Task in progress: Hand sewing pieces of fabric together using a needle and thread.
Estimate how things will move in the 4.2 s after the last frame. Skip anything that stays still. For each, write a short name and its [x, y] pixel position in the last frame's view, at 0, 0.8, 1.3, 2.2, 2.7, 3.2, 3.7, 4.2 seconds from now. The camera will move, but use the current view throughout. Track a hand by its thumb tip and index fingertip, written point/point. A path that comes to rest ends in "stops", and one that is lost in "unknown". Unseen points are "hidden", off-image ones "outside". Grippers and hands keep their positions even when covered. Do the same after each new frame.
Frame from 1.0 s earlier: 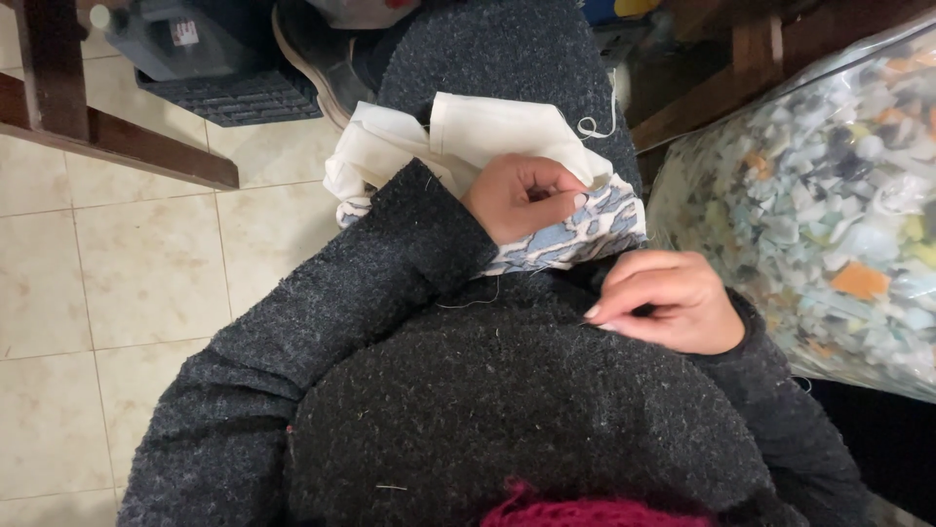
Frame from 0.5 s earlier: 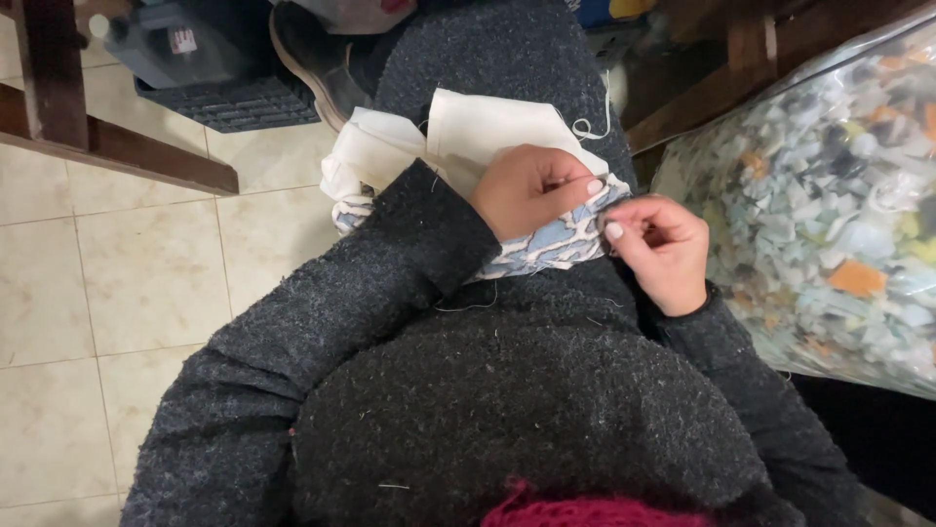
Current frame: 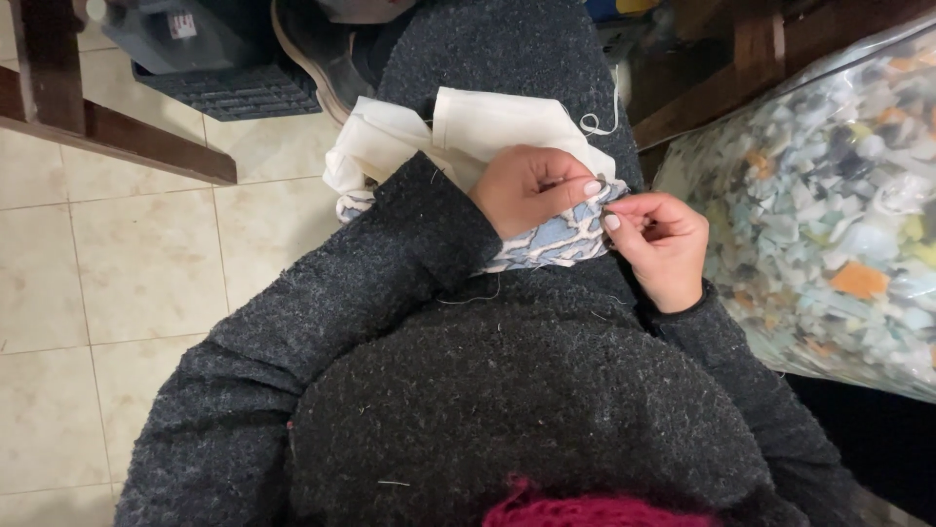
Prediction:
sewing needle with thread: [601, 208] [598, 208] [599, 209] [596, 210] [594, 213] [603, 282] [603, 209] [595, 214]
right hand: [611, 218]/[615, 210] [606, 218]/[609, 208] [607, 221]/[612, 212] [602, 219]/[606, 209] [604, 223]/[606, 213] [619, 287]/[616, 278] [610, 220]/[611, 210] [604, 225]/[608, 215]

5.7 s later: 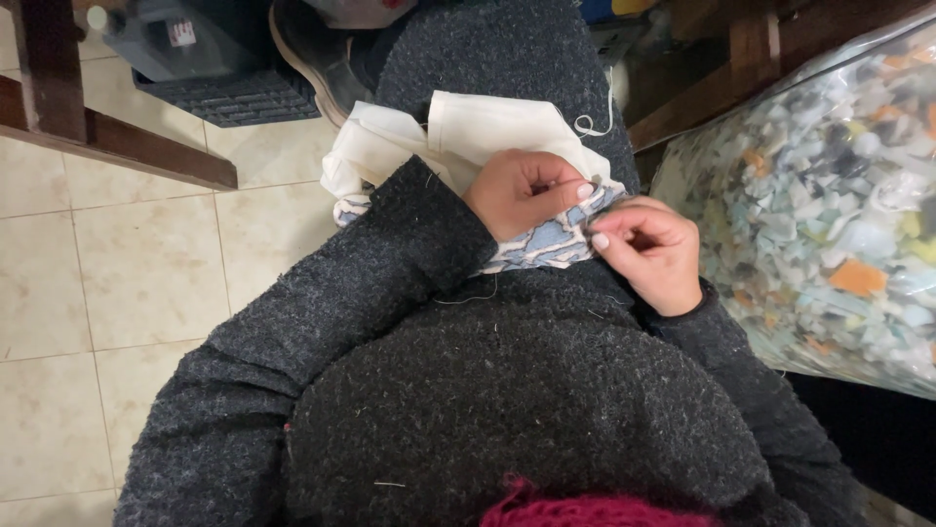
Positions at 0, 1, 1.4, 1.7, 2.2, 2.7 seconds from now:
sewing needle with thread: [588, 228] [596, 208] [595, 207] [595, 208] [590, 234] [603, 220]
right hand: [597, 237]/[597, 225] [607, 218]/[605, 209] [605, 219]/[604, 207] [605, 218]/[605, 207] [599, 243]/[599, 233] [615, 230]/[612, 221]

